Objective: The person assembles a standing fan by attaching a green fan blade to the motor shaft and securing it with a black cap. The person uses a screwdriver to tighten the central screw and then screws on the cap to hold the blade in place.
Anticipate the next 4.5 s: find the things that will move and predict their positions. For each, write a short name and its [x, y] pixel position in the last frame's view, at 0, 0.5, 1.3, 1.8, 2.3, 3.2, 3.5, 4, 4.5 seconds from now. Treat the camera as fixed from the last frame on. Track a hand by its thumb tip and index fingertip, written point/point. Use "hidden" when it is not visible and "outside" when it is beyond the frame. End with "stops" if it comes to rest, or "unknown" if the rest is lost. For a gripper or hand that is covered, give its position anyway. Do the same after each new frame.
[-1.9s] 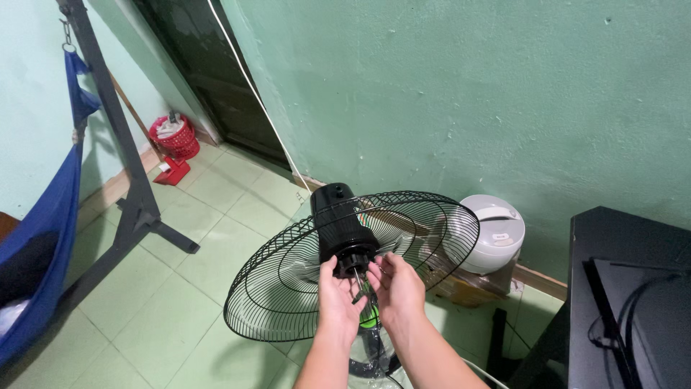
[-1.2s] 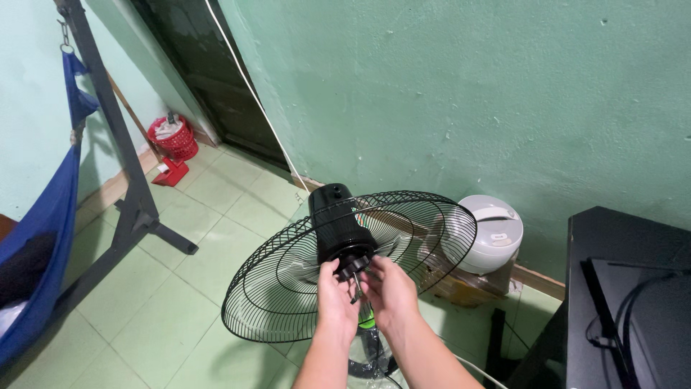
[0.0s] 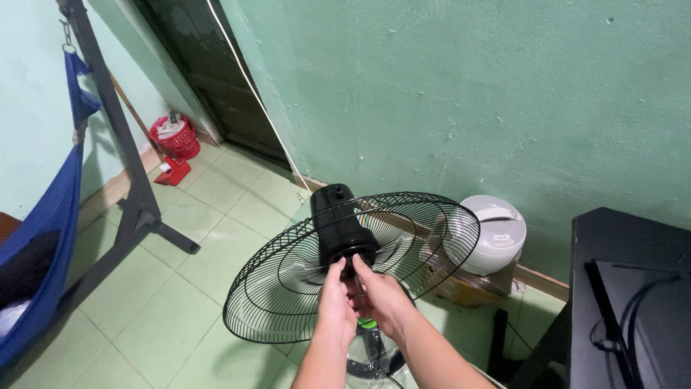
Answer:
left hand: [339, 261]/[358, 278] [334, 265]/[352, 275] [338, 263]/[348, 269] [341, 260]/[352, 268] [334, 264]/[349, 273] [338, 259]/[349, 279] [336, 260]/[352, 276] [338, 264]/[357, 275] [328, 272]/[349, 276]
right hand: [358, 257]/[352, 284] [361, 255]/[359, 276] [362, 259]/[361, 269] [350, 263]/[351, 272] [361, 257]/[357, 271] [365, 253]/[349, 281] [368, 256]/[354, 277] stops

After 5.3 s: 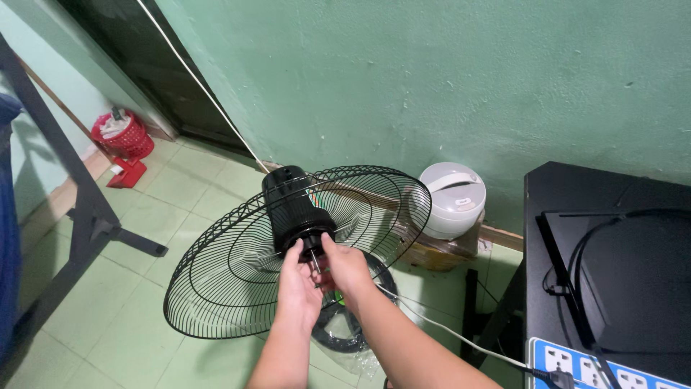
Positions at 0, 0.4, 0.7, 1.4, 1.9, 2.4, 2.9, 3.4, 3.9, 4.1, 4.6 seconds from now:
black standing fan with wire rear guard: [300, 232] [299, 232] [301, 233] [301, 233] [302, 235] [301, 235] [304, 234] [303, 235] [304, 234] [304, 237] [318, 229]
black ribbed guard locking nut: [310, 245] [306, 246] [308, 248] [311, 247] [311, 248] [310, 247] [312, 245] [311, 246] [311, 245] [313, 249] [323, 239]
left hand: [298, 242]/[317, 249] [295, 244]/[316, 249] [292, 244]/[316, 246] [289, 245]/[314, 249] [288, 246]/[314, 252] [286, 253]/[313, 246] [302, 244]/[313, 250] [296, 251]/[317, 257] [301, 243]/[314, 251] [300, 245]/[321, 256] [321, 235]/[319, 243]
right hand: [325, 237]/[317, 256] [318, 236]/[321, 249] [324, 236]/[319, 260] [339, 241]/[340, 259] [323, 256]/[327, 270] [301, 253]/[328, 253] [317, 241]/[331, 253] [312, 243]/[328, 253] [322, 241]/[329, 254] [329, 241]/[326, 267] [330, 227]/[336, 245]

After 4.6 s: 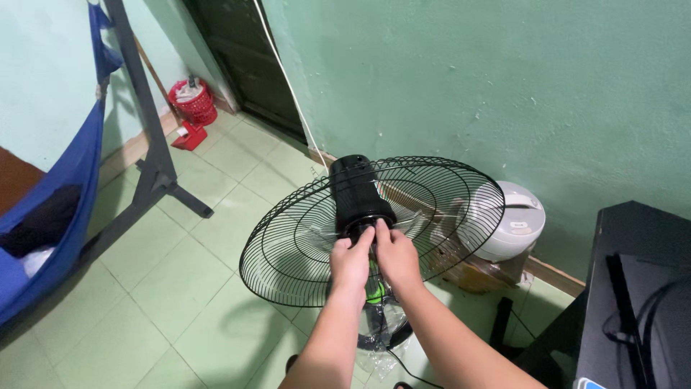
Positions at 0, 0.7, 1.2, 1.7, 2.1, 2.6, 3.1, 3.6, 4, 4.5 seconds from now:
left hand: [370, 226]/[364, 234] [375, 249]/[390, 263] [377, 260]/[392, 265] [382, 256]/[390, 263] [370, 258]/[389, 260] [379, 257]/[382, 259] [374, 252]/[392, 254] [376, 251]/[392, 251] [381, 249]/[382, 256] [379, 252]/[390, 254]
right hand: [379, 221]/[379, 239] [377, 227]/[378, 248] [379, 224]/[387, 235] [390, 224]/[380, 247] [369, 226]/[382, 236] [381, 223]/[379, 248] [388, 218]/[384, 245] [396, 218]/[381, 240] [398, 220]/[382, 241] [386, 240]/[379, 246]

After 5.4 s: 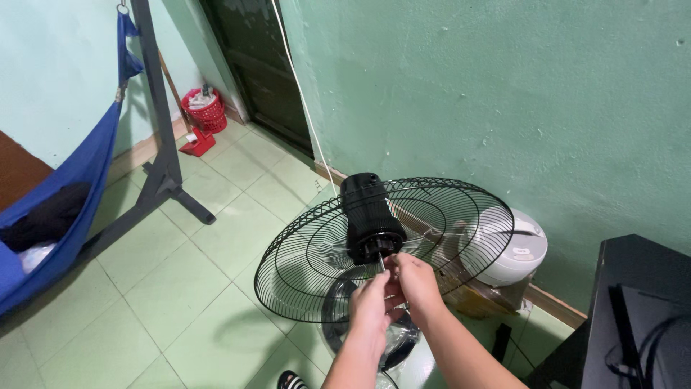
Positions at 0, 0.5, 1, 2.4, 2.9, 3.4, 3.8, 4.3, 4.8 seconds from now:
right hand: [399, 257]/[386, 265] [395, 255]/[383, 265] [397, 252]/[383, 261] [397, 250]/[383, 261] [396, 254]/[381, 265] [393, 251]/[382, 264] [378, 243]/[392, 254] [378, 242]/[382, 255] [394, 241]/[376, 263]

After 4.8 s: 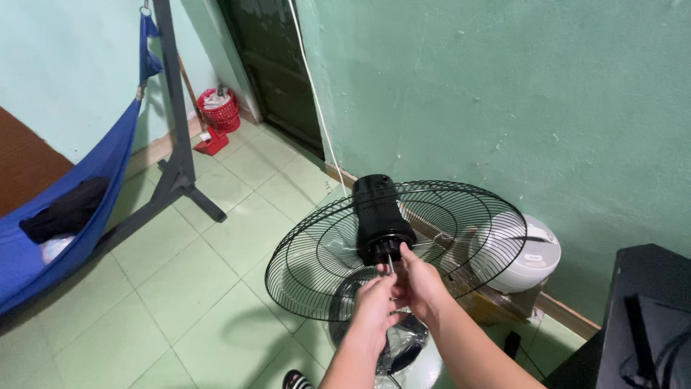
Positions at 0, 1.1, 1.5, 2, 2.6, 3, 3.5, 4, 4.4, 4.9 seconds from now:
black standing fan with wire rear guard: [390, 238] [390, 243] [383, 245] [376, 244] [382, 243] stops
left hand: [391, 275]/[399, 279] [394, 248]/[390, 266] [378, 252]/[384, 269] [365, 256]/[386, 270] [379, 254]/[383, 267] [387, 249]/[389, 264] [376, 254]/[385, 273] [343, 347]/[349, 363] [329, 367]/[327, 383] [358, 308]/[367, 315]
right hand: [402, 245]/[383, 266] [405, 252]/[387, 267] [392, 251]/[392, 267] [390, 251]/[397, 267] [399, 252]/[381, 267] [402, 250]/[383, 264] [391, 262]/[379, 283] [380, 263]/[383, 280] [380, 260]/[383, 282] [377, 266]/[376, 282]

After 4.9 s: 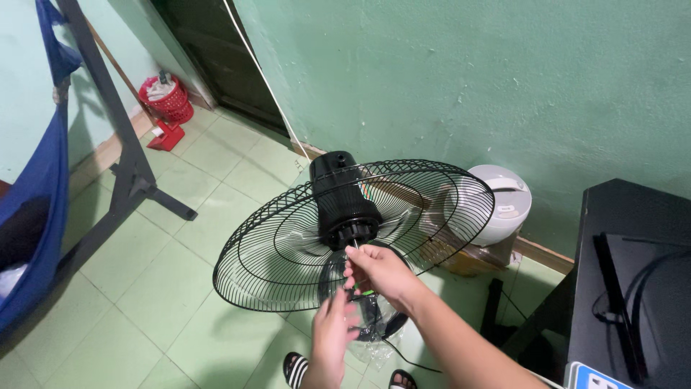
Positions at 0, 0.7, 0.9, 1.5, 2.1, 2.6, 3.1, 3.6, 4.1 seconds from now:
black standing fan with wire rear guard: [351, 223] [355, 230] [353, 234] [354, 232] [358, 228] [355, 228] [354, 229] [356, 223] [321, 246]
black ribbed guard locking nut: [353, 234] [353, 234] [353, 234] [353, 234] [358, 236] [355, 235] [356, 236] [358, 236] [331, 256]
left hand: [338, 293]/[350, 297] [368, 256]/[362, 252] [364, 260]/[363, 254] [362, 256]/[364, 258] [342, 235]/[358, 249] [337, 240]/[360, 236] [338, 241]/[358, 242] [338, 237]/[356, 247] [345, 254]/[346, 266]
right hand: [350, 249]/[350, 266] [359, 275]/[352, 274] [358, 279]/[353, 277] [359, 265]/[359, 272] [356, 234]/[375, 242] [356, 230]/[374, 242] [359, 231]/[370, 242] [359, 231]/[369, 243] [402, 242]/[410, 245]

